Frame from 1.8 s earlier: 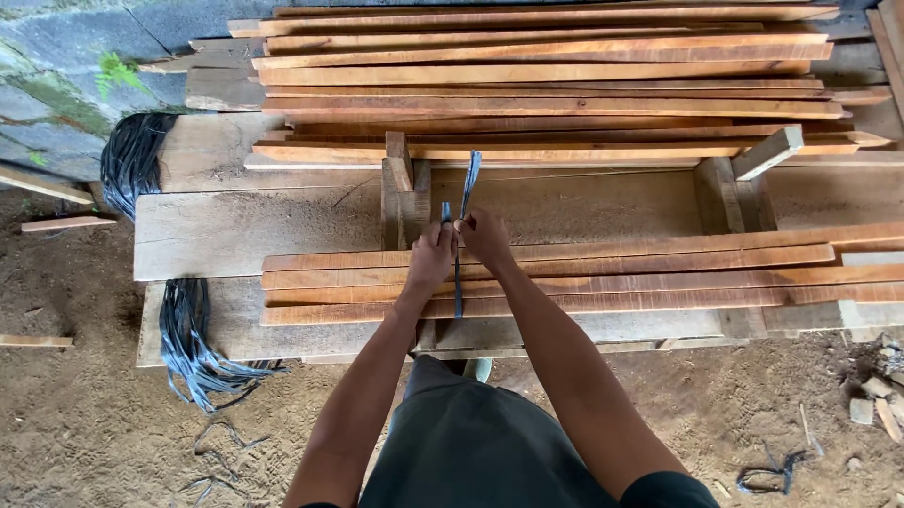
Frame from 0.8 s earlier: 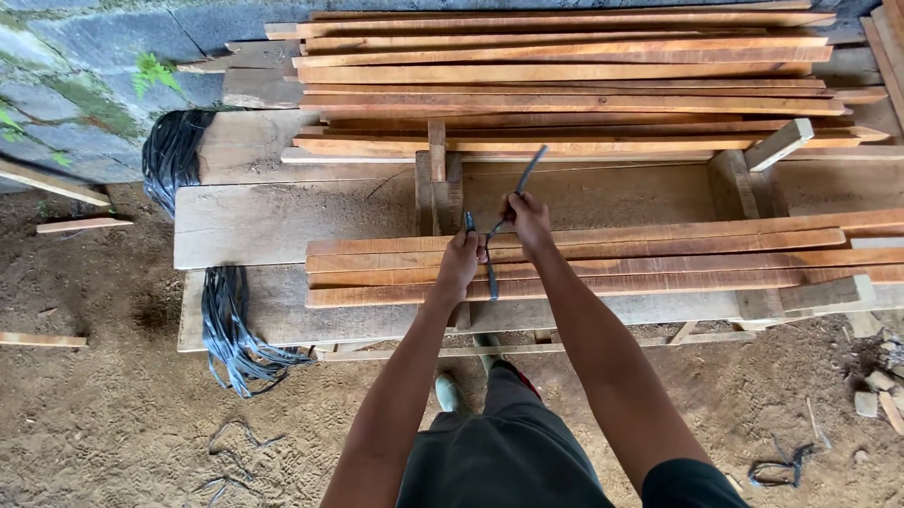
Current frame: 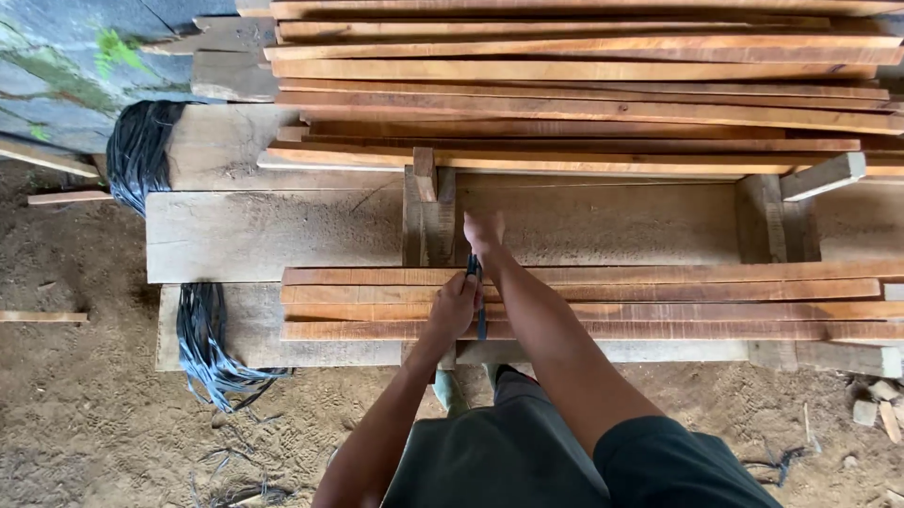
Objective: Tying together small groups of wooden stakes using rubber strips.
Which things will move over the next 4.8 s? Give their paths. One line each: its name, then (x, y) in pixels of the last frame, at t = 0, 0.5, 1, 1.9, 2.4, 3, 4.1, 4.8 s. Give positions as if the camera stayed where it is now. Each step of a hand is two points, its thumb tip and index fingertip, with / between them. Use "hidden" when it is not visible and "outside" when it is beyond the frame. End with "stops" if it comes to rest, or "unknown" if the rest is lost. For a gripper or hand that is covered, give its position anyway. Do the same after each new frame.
bundle of wooden stakes: (629, 302) (638, 309) (639, 307) (634, 318) (633, 312) (641, 311) (640, 315) (645, 317)
left hand: (469, 275)/(480, 294) (481, 277)/(485, 299) (465, 271)/(477, 284) (476, 287)/(479, 305) (462, 274)/(468, 286) (474, 288)/(469, 269) (478, 261)/(483, 287) (464, 254)/(483, 270)
right hand: (474, 216)/(472, 227) (485, 206)/(482, 220) (473, 219)/(472, 235) (483, 215)/(478, 230) (481, 219)/(478, 233) (490, 216)/(491, 224) (478, 237)/(480, 244) (499, 221)/(494, 221)

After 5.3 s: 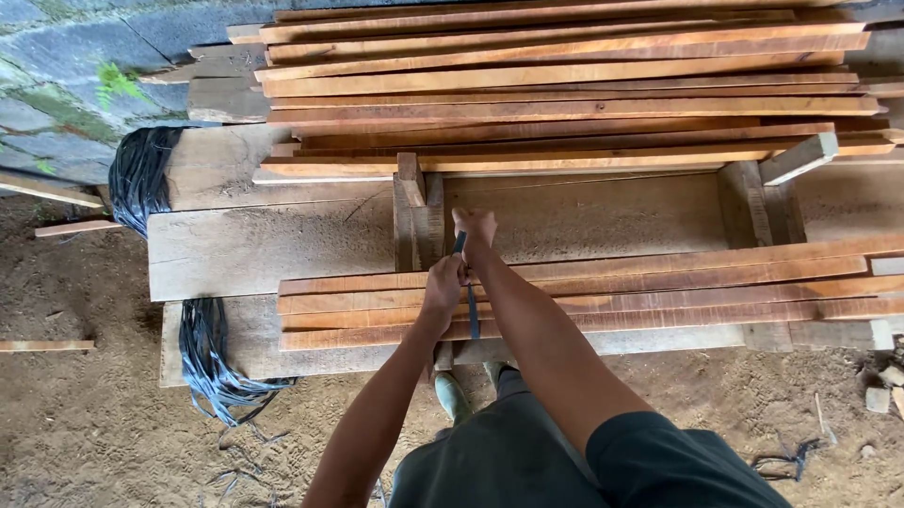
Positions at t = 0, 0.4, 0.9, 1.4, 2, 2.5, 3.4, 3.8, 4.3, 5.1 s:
black rubber strip: (468, 275) (466, 277) (465, 277) (469, 274) (462, 284) (456, 283) (460, 290) (462, 286) (461, 286) (458, 292)
left hand: (458, 254)/(460, 275) (456, 250)/(458, 272) (460, 255)/(460, 272) (455, 252)/(460, 273) (454, 245)/(449, 263) (440, 241)/(445, 258) (456, 272)/(454, 269) (459, 265)/(458, 271) (463, 280)/(460, 268) (462, 280)/(452, 275)
right hand: (457, 215)/(459, 226) (454, 214)/(458, 227) (462, 209)/(460, 221) (460, 210)/(459, 224) (488, 221)/(491, 230) (462, 288)/(464, 295) (460, 293)/(457, 282) (486, 283)/(467, 292) (480, 268)/(478, 286) (449, 253)/(459, 238)

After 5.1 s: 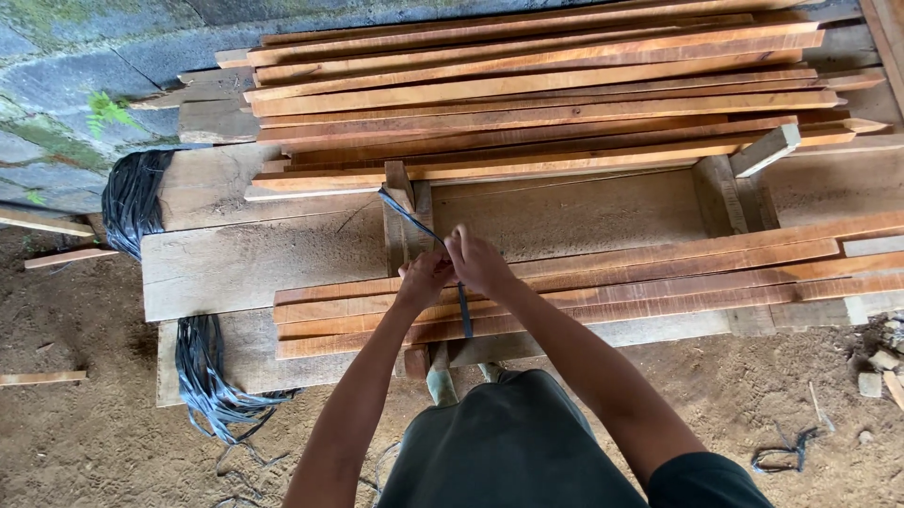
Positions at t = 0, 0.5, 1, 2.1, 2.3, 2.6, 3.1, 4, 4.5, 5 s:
left hand: (461, 267)/(452, 265) (458, 265)/(452, 263) (460, 272)/(445, 264) (455, 271)/(428, 271) (451, 272)/(428, 272) (452, 272)/(438, 269) (458, 277)/(450, 266) (454, 280)/(449, 285) (447, 266)/(456, 273) (447, 271)/(444, 287)
right hand: (448, 242)/(457, 228) (461, 273)/(454, 262) (461, 273)/(456, 266) (458, 269)/(458, 270) (455, 266)/(460, 272) (458, 271)/(463, 275) (460, 266)/(461, 276) (461, 253)/(465, 253) (461, 247)/(464, 246) (454, 239)/(456, 244)

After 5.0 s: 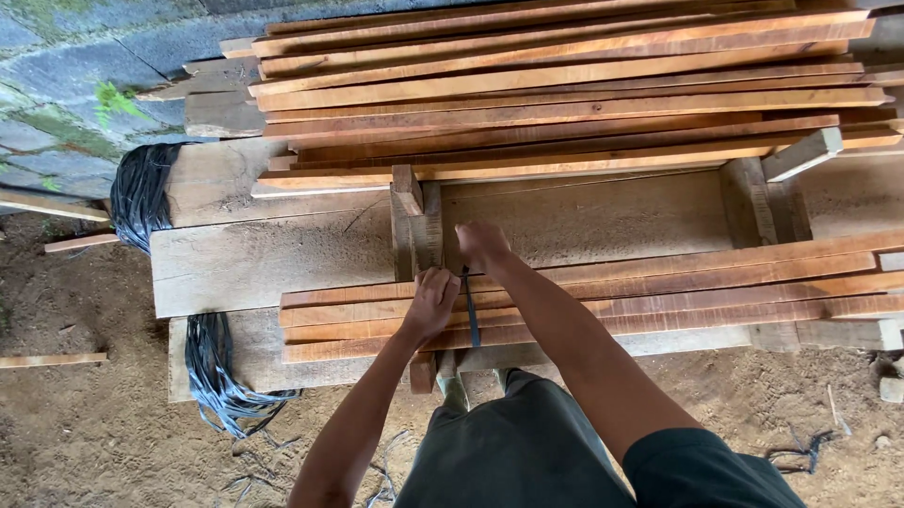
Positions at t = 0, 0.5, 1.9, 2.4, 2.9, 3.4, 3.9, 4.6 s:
bundle of wooden stakes: (629, 296) (629, 296) (626, 288) (611, 284) (627, 277) (604, 278) (614, 278) (614, 278)
left hand: (456, 278)/(453, 294) (463, 275)/(458, 290) (380, 260)/(377, 274) (392, 327)/(370, 293) (378, 355)/(385, 317) (346, 363)/(348, 323) (265, 341)/(267, 337) (234, 336)/(234, 334)
right hand: (463, 241)/(465, 246) (466, 241)/(470, 245) (494, 259)/(512, 268) (494, 319)/(516, 283) (455, 296)/(473, 287) (397, 315)/(430, 310) (412, 308)/(434, 315) (418, 303)/(432, 308)

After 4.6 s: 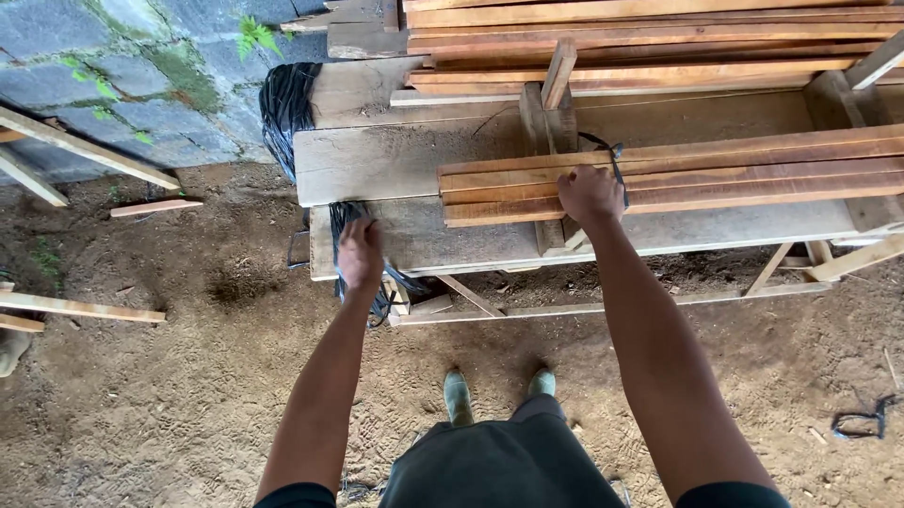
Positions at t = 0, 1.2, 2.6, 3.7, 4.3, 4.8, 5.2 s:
bundle of wooden stakes: (720, 174) (720, 174) (720, 174) (720, 174) (720, 174) (732, 190) (724, 194)
black rubber strip: (384, 268) (649, 246) (740, 143) (842, 95) outside outside (822, 137)
left hand: (376, 225)/(375, 225) (675, 257)/(676, 265) (610, 127)/(621, 128) (753, 92)/(758, 93) (809, 185)/(799, 137) (782, 216)/(791, 151) (810, 221)/(811, 152)
right hand: (566, 180)/(572, 191) (682, 282)/(673, 300) (852, 154)/(864, 138) outside outside outside (827, 136)/(814, 140)

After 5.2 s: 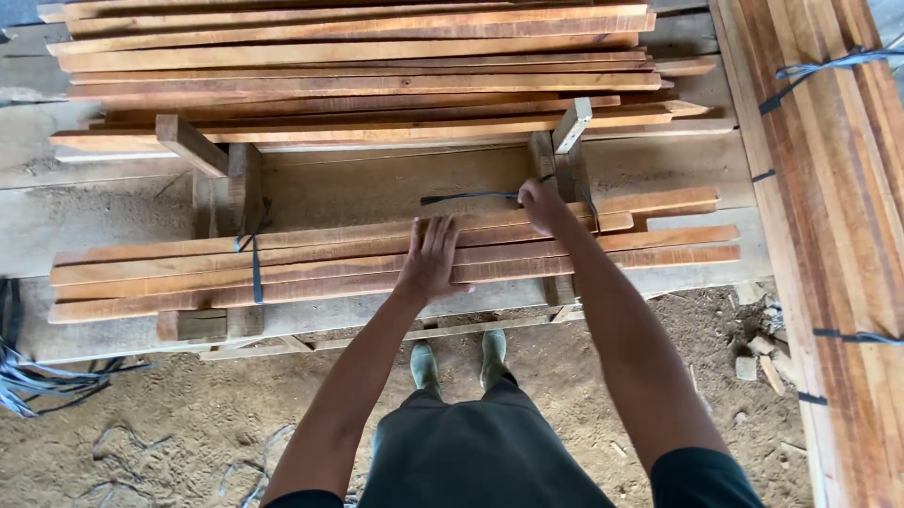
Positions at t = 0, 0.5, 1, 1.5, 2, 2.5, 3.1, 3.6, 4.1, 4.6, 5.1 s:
black rubber strip: (520, 193) (515, 196) (522, 176) (531, 153) (531, 147) (536, 157) (526, 231) (539, 245) (544, 259) (546, 256) (554, 261)
left hand: (468, 292)/(458, 225) (492, 284)/(480, 219) (500, 302)/(521, 285) (509, 278)/(515, 261) (530, 255)/(511, 256) (503, 308)/(520, 293) (512, 317)/(519, 306) (527, 340)/(537, 326) (540, 367)/(550, 357) (543, 303)/(545, 291) (538, 245)/(543, 243)
right hand: (520, 194)/(518, 195) (520, 197)/(520, 204) (525, 179)/(520, 184) (516, 186)/(534, 193) (521, 183)/(535, 184) (534, 195)/(533, 198) (527, 273)/(530, 241) (541, 280)/(538, 252) (540, 261)/(538, 246) (548, 279)/(556, 283) (565, 232)/(567, 247)

